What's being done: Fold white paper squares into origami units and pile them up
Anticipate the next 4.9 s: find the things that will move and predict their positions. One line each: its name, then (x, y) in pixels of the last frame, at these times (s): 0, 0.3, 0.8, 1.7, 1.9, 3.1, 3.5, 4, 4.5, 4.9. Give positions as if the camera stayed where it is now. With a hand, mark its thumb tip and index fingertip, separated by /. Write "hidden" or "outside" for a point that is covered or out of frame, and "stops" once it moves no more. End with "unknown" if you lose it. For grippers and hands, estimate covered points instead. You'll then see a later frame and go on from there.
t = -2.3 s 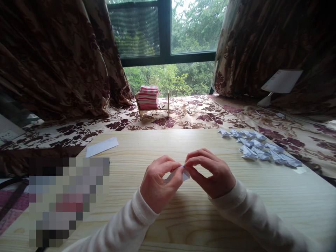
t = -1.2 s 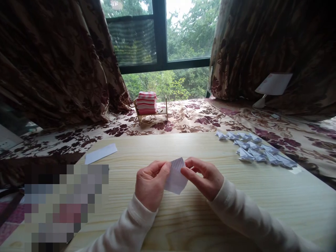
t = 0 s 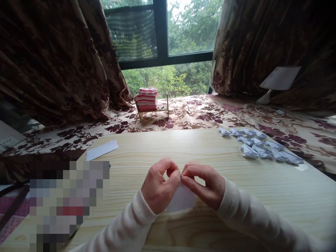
white lined paper piece: (182, 195) (183, 190) (183, 183) (190, 184) (194, 185) (163, 165) (193, 179) (189, 186) (190, 211) (188, 211)
left hand: (180, 172)/(178, 180) (179, 167)/(176, 174) (180, 164)/(177, 170) (189, 173)/(186, 183) (184, 172)/(181, 182) (162, 154)/(162, 163) (183, 166)/(184, 176) (183, 171)/(179, 172) (173, 212)/(176, 214) (173, 215)/(178, 209)
right hand: (183, 179)/(188, 189) (186, 173)/(190, 184) (185, 168)/(187, 177) (186, 166)/(188, 173) (190, 159)/(192, 167) (195, 156)/(195, 164) (189, 160)/(193, 169) (188, 176)/(190, 177) (188, 194)/(186, 188) (188, 198)/(187, 193)

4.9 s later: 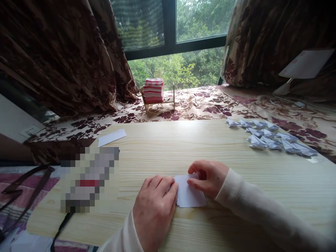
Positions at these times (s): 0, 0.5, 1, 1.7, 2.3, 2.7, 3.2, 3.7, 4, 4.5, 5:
white lined paper piece: (190, 191) (187, 192) (183, 193) (180, 195) stops
right hand: (190, 181)/(190, 177) (189, 178)/(189, 182) (191, 188)/(184, 188) (188, 194)/(182, 193) (186, 195)/(180, 197) (185, 196)/(181, 198) (186, 196)/(181, 199) (189, 203)/(179, 198) (188, 202)/(179, 196) (188, 200)/(181, 198) (188, 200)/(179, 196)

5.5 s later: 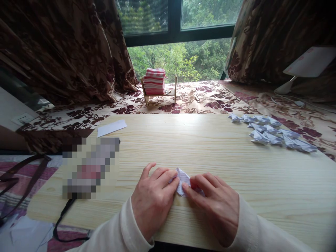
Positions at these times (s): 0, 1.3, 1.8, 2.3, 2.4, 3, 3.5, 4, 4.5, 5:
white lined paper piece: (183, 183) (188, 186) (187, 187) (185, 186) (185, 186) (188, 185) (188, 185) (187, 185) (187, 186) (190, 186)
right hand: (192, 191)/(182, 187) (205, 188)/(188, 176) (202, 188)/(187, 180) (193, 182)/(182, 175) (192, 182)/(181, 174) (197, 182)/(181, 173) (210, 198)/(196, 189) (195, 184)/(191, 182) (196, 186)/(190, 184) (216, 209)/(203, 193)

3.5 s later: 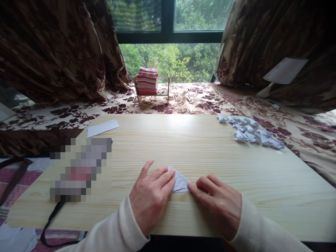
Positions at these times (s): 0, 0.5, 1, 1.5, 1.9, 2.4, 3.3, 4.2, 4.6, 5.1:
white lined paper piece: (179, 182) (178, 183) (178, 183) (181, 183) (178, 191) (178, 192) (178, 195) (173, 199) (171, 198) (168, 191)
left hand: (173, 186)/(180, 180) (174, 185)/(180, 180) (174, 185)/(179, 179) (168, 185)/(178, 181) (177, 209)/(179, 198) (177, 213)/(179, 202) (174, 215)/(179, 201) (170, 215)/(178, 201) (167, 217)/(173, 204) (167, 216)/(174, 204)
right hand: (198, 193)/(187, 186) (185, 181)/(182, 180) (186, 183)/(181, 182) (204, 203)/(193, 189) (199, 205)/(181, 188) (184, 180)/(180, 171) (180, 177)/(180, 179) (176, 191)/(173, 190) (174, 190)/(172, 190) (171, 191)/(168, 193)

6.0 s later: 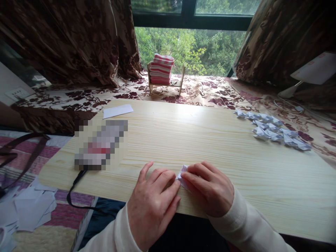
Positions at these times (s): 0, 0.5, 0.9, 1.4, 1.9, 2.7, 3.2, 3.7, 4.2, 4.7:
white lined paper piece: (182, 175) (183, 175) (183, 175) (188, 179) (188, 178) stops
right hand: (188, 179)/(180, 178) (192, 191)/(180, 177) (193, 190)/(180, 177) (206, 185)/(187, 174) (210, 181)/(194, 172) (191, 171)/(183, 172) (191, 172)/(183, 174) (193, 173)/(182, 174) (196, 172)/(183, 169) (198, 171)/(183, 167)

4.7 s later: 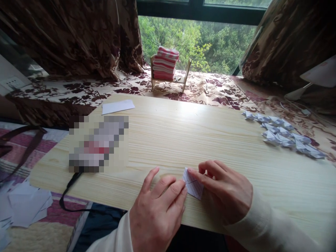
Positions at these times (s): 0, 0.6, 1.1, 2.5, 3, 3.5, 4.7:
white lined paper piece: (193, 184) (191, 181) (193, 183) (210, 134) (209, 139) (210, 142) (205, 144)
left hand: (186, 202)/(195, 192) (184, 200)/(192, 191) (184, 202)/(196, 192) (208, 135)/(209, 139) (207, 130)/(208, 140) (205, 130)/(204, 142) (209, 129)/(205, 137)
right hand: (206, 178)/(189, 173) (211, 188)/(194, 175) (197, 177)/(194, 171) (217, 126)/(213, 131) (213, 130)/(209, 135) (214, 126)/(212, 139) (210, 135)/(211, 148)

